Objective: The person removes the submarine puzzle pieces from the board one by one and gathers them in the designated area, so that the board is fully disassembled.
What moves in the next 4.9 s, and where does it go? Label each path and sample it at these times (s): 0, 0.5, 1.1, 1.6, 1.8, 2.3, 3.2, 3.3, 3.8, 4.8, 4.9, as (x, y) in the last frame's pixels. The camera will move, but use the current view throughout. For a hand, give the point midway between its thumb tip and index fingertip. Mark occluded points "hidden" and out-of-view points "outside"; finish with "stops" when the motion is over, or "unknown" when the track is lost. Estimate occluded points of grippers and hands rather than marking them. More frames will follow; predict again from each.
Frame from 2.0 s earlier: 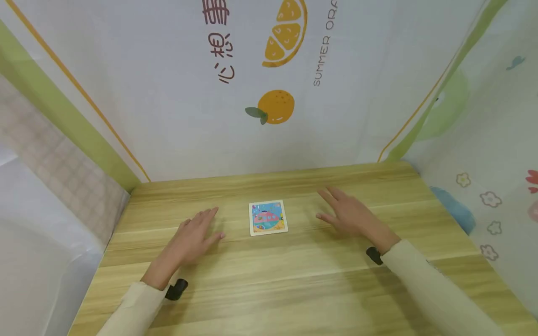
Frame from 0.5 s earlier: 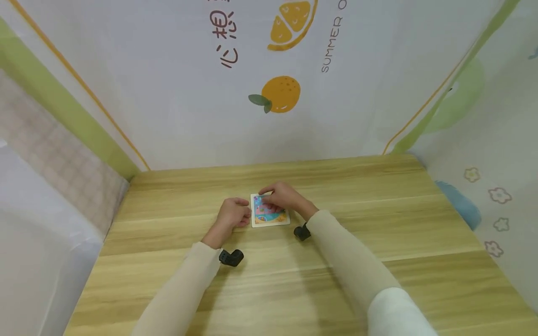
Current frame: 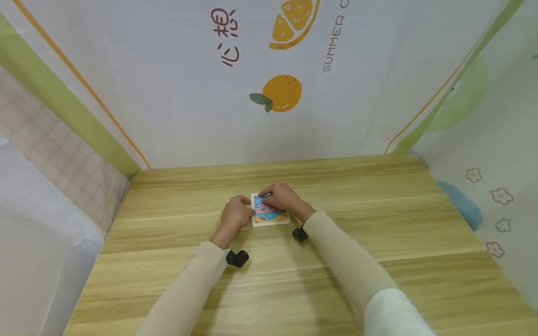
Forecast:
blue and purple corner puzzle piece: (259, 200) (259, 200) (259, 198) (259, 198) (258, 198) (287, 185) (299, 189) stops
right hand: (256, 200) (256, 200) (255, 199) (256, 197) (254, 197) (283, 182) (297, 183) (295, 181) (275, 187) (265, 199) (265, 199)

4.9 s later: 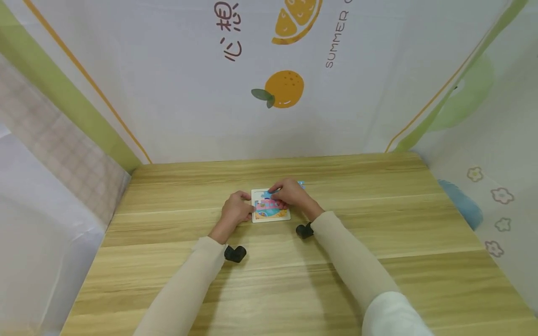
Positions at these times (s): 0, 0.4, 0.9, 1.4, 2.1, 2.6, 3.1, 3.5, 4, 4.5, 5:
light blue edge puzzle piece: (268, 195) (268, 194) (268, 195) (268, 193) (268, 194) (268, 195) (276, 187) (306, 179) (313, 184) stops
right hand: (266, 196) (266, 196) (266, 195) (266, 195) (268, 195) (267, 196) (275, 191) (304, 180) (312, 183) (311, 183) (288, 186)

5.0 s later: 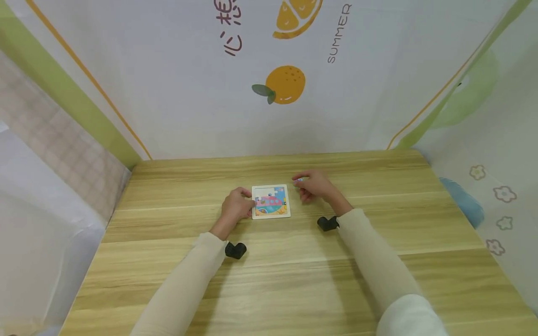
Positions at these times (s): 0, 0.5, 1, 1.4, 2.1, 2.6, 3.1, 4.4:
blue corner puzzle piece: (279, 192) (279, 192) (278, 191) (279, 189) (292, 185) (332, 182) stops
right hand: (289, 183) (276, 192) (276, 192) (275, 190) (287, 179) (327, 173) (328, 181) (286, 183)

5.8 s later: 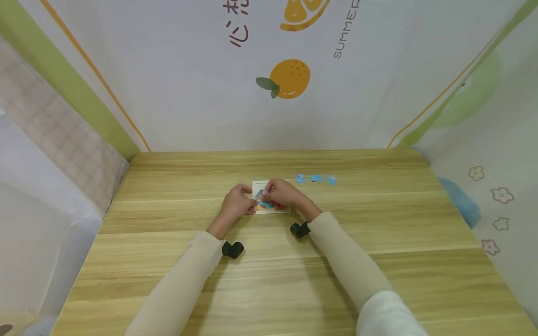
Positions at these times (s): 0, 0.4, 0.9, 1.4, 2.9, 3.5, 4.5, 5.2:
pink and blue submarine tail puzzle piece: (261, 195) (272, 187) (301, 190) (302, 192) hidden hidden (303, 192) (303, 192)
pink submarine body puzzle piece: (271, 196) (271, 196) (271, 196) (271, 196) (271, 194) (273, 193) (311, 184) (321, 192)
right hand: (259, 196) (269, 190) (298, 187) (300, 192) (267, 195) (268, 194) (304, 185) (314, 192)

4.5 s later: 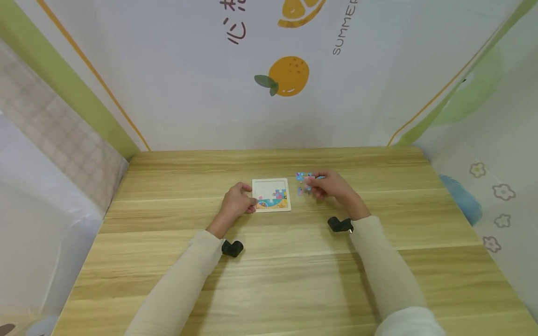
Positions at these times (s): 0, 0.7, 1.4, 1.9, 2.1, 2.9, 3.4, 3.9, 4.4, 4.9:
pink submarine body puzzle piece: (310, 182) (320, 190) stops
pink and blue submarine nose puzzle piece: (280, 194) (280, 194) (280, 194) (280, 194) (280, 194) (279, 193) (315, 183) (335, 190) stops
right hand: (304, 183) (314, 190) (305, 186) (281, 191) (278, 194) (279, 195) (312, 182) (333, 188) (332, 189) (309, 188)

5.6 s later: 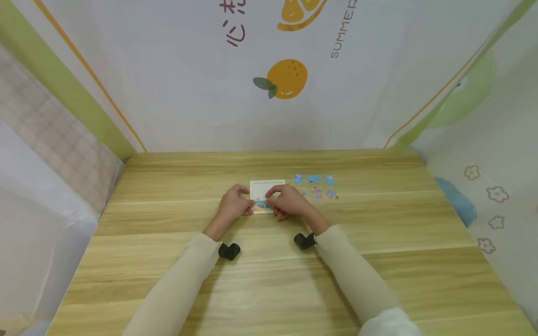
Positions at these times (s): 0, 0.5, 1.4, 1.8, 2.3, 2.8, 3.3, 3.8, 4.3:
orange and blue corner puzzle piece: (259, 205) (259, 204) (275, 199) (301, 206) (302, 208) hidden hidden hidden hidden
blue and yellow edge puzzle piece: (269, 204) (269, 204) (269, 204) (269, 204) (269, 204) (269, 204) (269, 204) (268, 203) (287, 198)
right hand: (262, 201) (255, 205) (271, 201) (298, 206) (301, 208) (287, 203) (268, 203) (268, 205) (287, 202)

